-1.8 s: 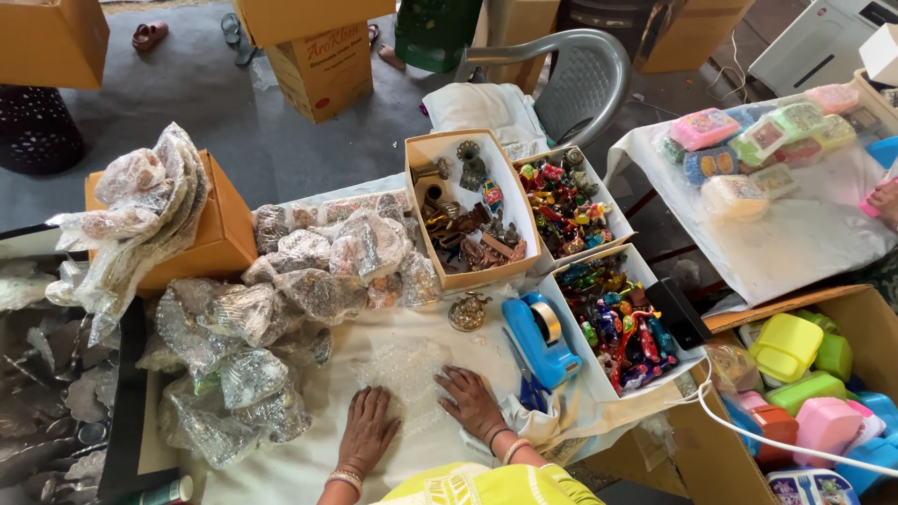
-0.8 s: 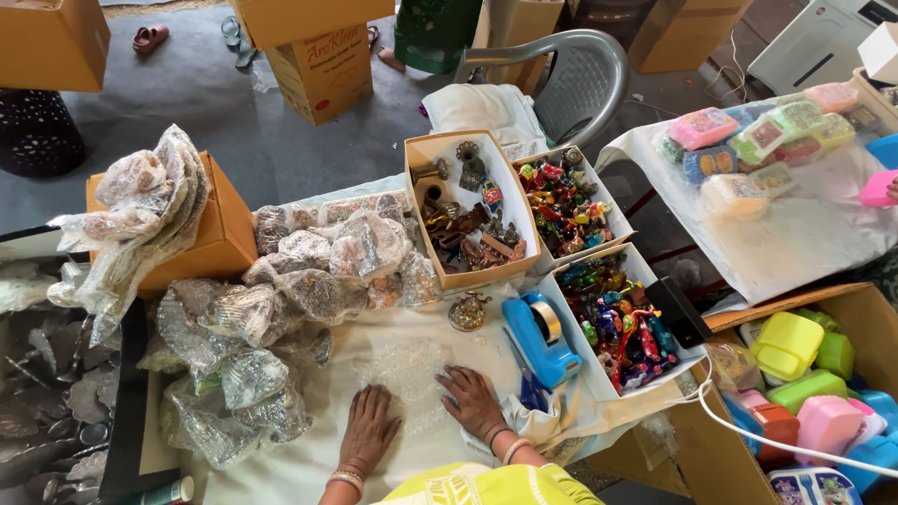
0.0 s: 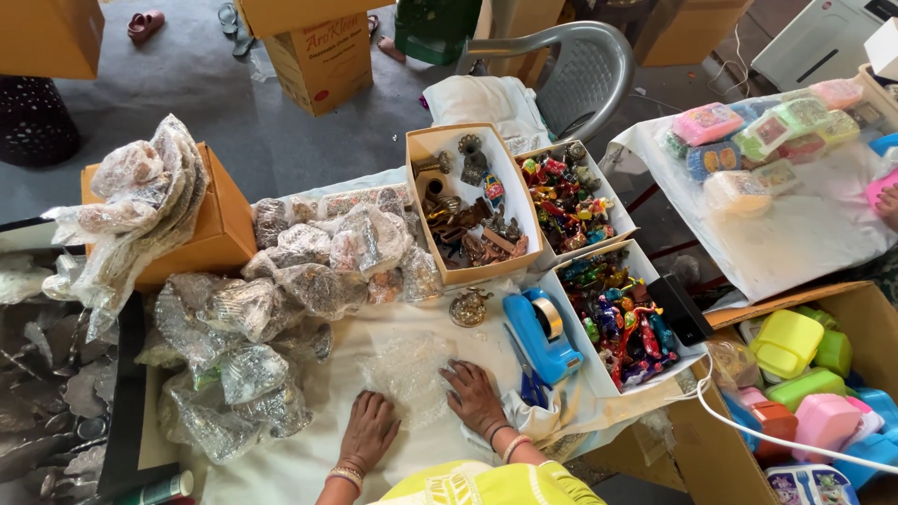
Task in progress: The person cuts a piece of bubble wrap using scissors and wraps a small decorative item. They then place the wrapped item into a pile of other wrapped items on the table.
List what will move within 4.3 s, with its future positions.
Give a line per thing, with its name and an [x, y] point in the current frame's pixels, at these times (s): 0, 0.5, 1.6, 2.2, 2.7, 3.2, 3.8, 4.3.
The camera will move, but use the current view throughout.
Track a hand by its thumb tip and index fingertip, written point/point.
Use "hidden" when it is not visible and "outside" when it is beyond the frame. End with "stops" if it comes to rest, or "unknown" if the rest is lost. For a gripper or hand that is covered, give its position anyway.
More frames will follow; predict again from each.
small copper-brown figurine: hidden hidden [486, 242] [474, 246] [494, 234] [433, 360] [415, 381] [418, 380]
right hand: [449, 395]/[442, 370] [450, 395]/[444, 370] [498, 230]/[495, 229] [473, 257]/[477, 237] [495, 218]/[500, 212] [431, 341]/[427, 337] [410, 365]/[399, 353] [462, 396]/[459, 368]

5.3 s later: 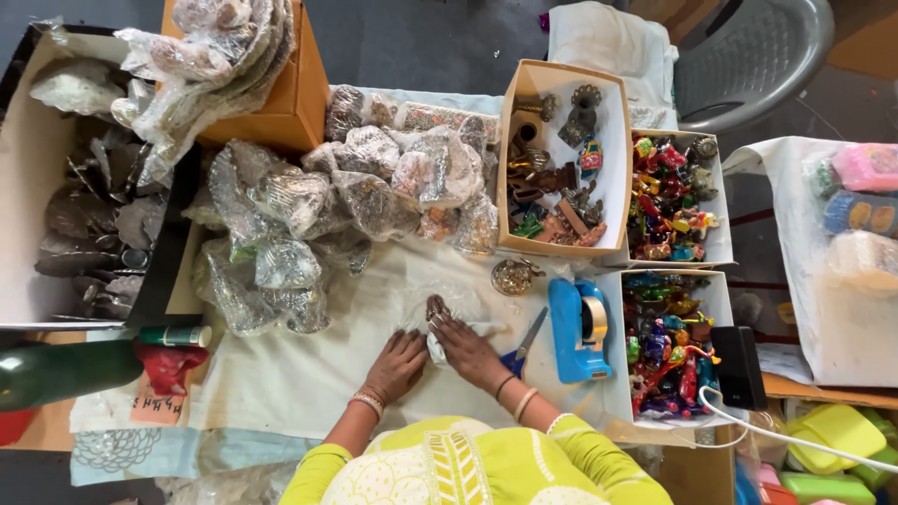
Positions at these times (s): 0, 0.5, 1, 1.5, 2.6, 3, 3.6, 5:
small copper-brown figurine: [438, 314] [438, 314] [438, 314] [438, 314] [442, 306] [434, 323] [442, 326] [445, 331]
white cloth rag: [449, 341] [488, 355] [510, 340] [519, 334] stops
left hand: [420, 367]/[427, 348] [418, 363]/[428, 340] [420, 364]/[430, 342] [399, 350]/[405, 332] [409, 360]/[409, 329] [408, 359]/[408, 327] [405, 367]/[409, 356] [430, 321]/[437, 309]
right hand: [445, 349]/[432, 325] [493, 363]/[473, 351] [519, 329]/[508, 313] [471, 338]/[467, 327] [454, 332]/[447, 310] [438, 356]/[430, 327] [460, 309]/[463, 306] [457, 335]/[460, 326]

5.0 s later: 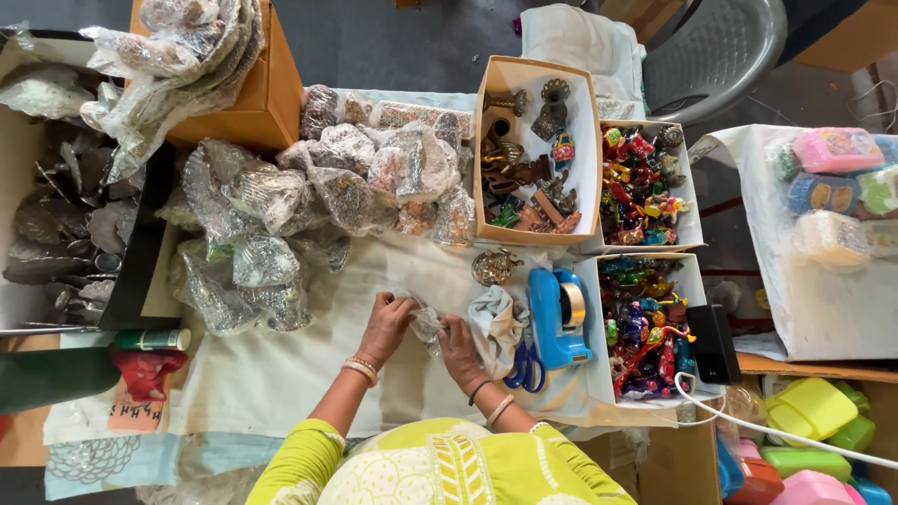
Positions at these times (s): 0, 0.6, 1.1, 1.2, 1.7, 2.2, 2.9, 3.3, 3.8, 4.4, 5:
left hand: [413, 317]/[418, 305] [416, 320]/[418, 317] [414, 320]/[416, 319] [421, 328]/[427, 320] [434, 339]/[430, 320] [431, 339]/[429, 319] [434, 339]/[428, 317] [431, 339]/[427, 318] [436, 343]/[428, 318] [405, 335]/[409, 308] [406, 305]/[406, 299]
right hand: [440, 330]/[443, 321] [430, 338]/[433, 330] [435, 331]/[437, 316] [438, 326]/[435, 314] [450, 355]/[455, 324] [443, 334]/[443, 322] [449, 325]/[449, 316] [439, 328]/[434, 317] [454, 334]/[449, 325] [429, 345]/[423, 320] [432, 341]/[425, 328]

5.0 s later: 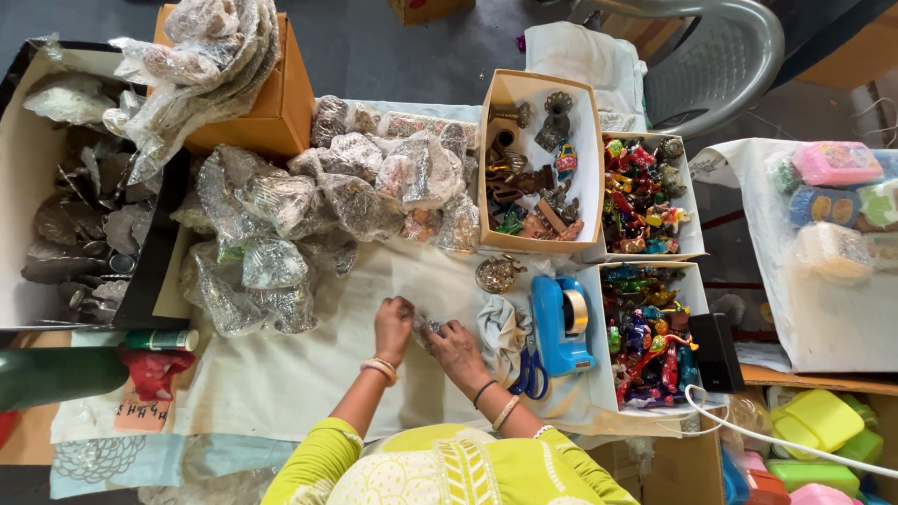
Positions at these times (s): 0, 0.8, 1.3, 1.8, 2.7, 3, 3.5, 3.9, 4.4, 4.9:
small copper-brown figurine: [425, 331] [425, 337] [428, 331] [428, 334] [425, 323] [444, 311] [442, 311] [432, 311] [375, 207] [395, 176]
clear bubble wrap sheet: [424, 330] [425, 337] [424, 328] [424, 330] [425, 323] [441, 308] [441, 308] [432, 308] [375, 204] [396, 173]
left hand: [409, 311]/[409, 305] [419, 331]/[423, 325] [435, 352]/[427, 332] [425, 360]/[426, 331] [415, 331]/[419, 308] [427, 321]/[412, 296] [440, 313]/[441, 312] [428, 311]/[432, 308] [369, 203]/[370, 201] [385, 169]/[381, 168]
right hand: [434, 346]/[428, 333] [431, 349]/[431, 333] [442, 336]/[437, 322] [429, 364]/[433, 335] [435, 336]/[434, 328] [459, 308]/[450, 306] [460, 314]/[448, 312] [464, 317]/[462, 308] [449, 341]/[453, 325] [449, 334]/[452, 323]

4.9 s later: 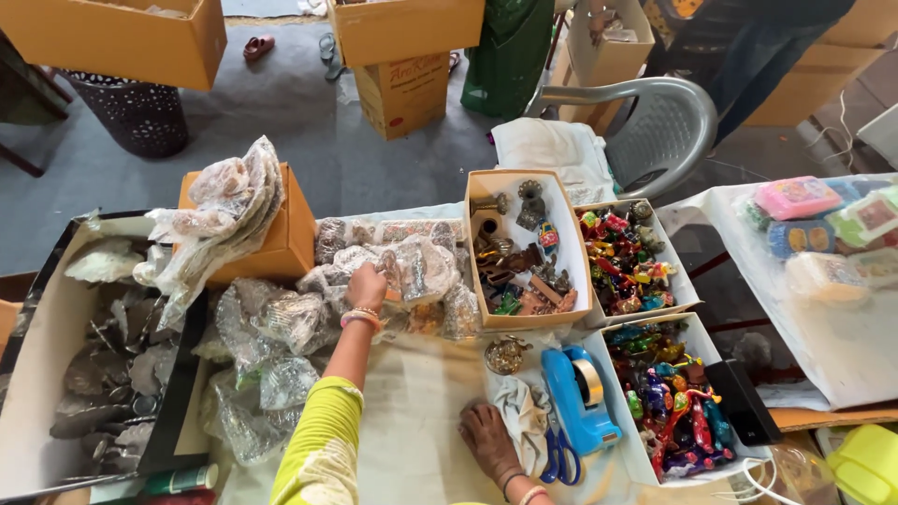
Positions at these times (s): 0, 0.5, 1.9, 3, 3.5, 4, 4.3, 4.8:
small crumpled plastic scrap: hidden hidden hidden [581, 351] [521, 387] [574, 448] [640, 480] hidden
left hand: [378, 274]/[374, 273] [383, 273]/[375, 261] [425, 437]/[422, 403] [428, 433]/[421, 401] [515, 401]/[522, 388] [540, 450]/[560, 435] [495, 440]/[503, 428] [470, 459]/[478, 449]
right hand: [461, 428]/[463, 416] [462, 427]/[464, 415] [470, 418]/[473, 416] [603, 340]/[609, 333] [539, 368]/[540, 370] [572, 446]/[570, 435] [627, 473]/[636, 468] [609, 450]/[616, 437]

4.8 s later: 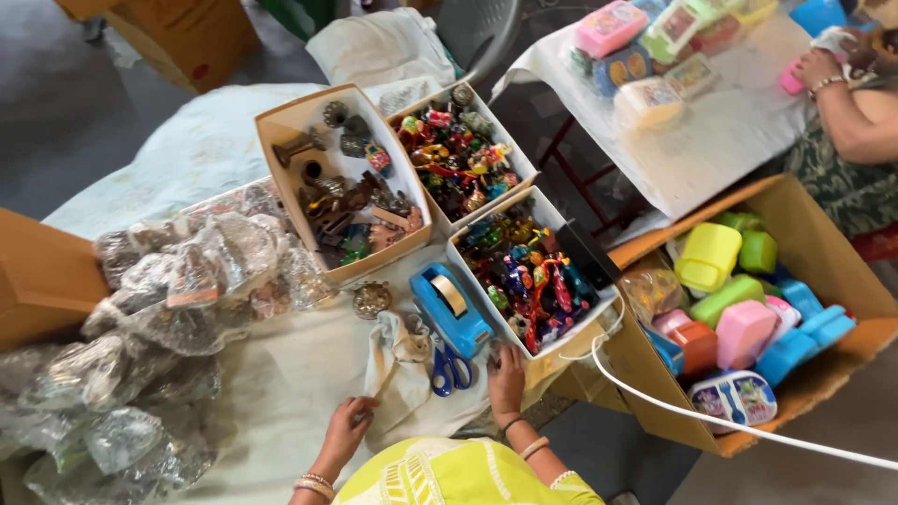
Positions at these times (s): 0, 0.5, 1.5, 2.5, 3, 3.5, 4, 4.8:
left hand: [371, 417]/[376, 405] [352, 468]/[353, 445] outside/[312, 498] outside outside outside outside outside
right hand: [491, 356]/[494, 342] [479, 359]/[504, 337] [417, 430]/[414, 417] [386, 435]/[384, 428] [379, 428]/[379, 421] stops

